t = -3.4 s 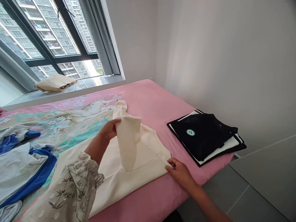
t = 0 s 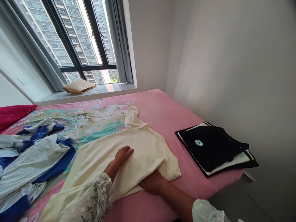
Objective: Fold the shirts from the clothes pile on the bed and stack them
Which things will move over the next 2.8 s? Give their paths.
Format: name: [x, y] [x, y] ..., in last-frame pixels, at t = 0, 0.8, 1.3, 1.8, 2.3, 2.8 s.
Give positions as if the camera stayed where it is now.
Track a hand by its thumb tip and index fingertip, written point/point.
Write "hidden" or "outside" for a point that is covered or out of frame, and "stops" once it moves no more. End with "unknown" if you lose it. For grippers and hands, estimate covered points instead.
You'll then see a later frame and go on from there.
cream long-sleeved shirt: [124, 159] [119, 167] [119, 168] [119, 168] [119, 169] [119, 167]
left hand: [133, 150]/[131, 154] outside/[77, 212] [62, 202]/[70, 193] [62, 209]/[69, 196] [66, 214]/[82, 197] [98, 193]/[98, 179]
right hand: [137, 182]/[134, 164] [162, 170]/[158, 163] [160, 165]/[157, 165] [164, 178]/[161, 179] [163, 179]/[156, 180] [130, 180]/[133, 163]

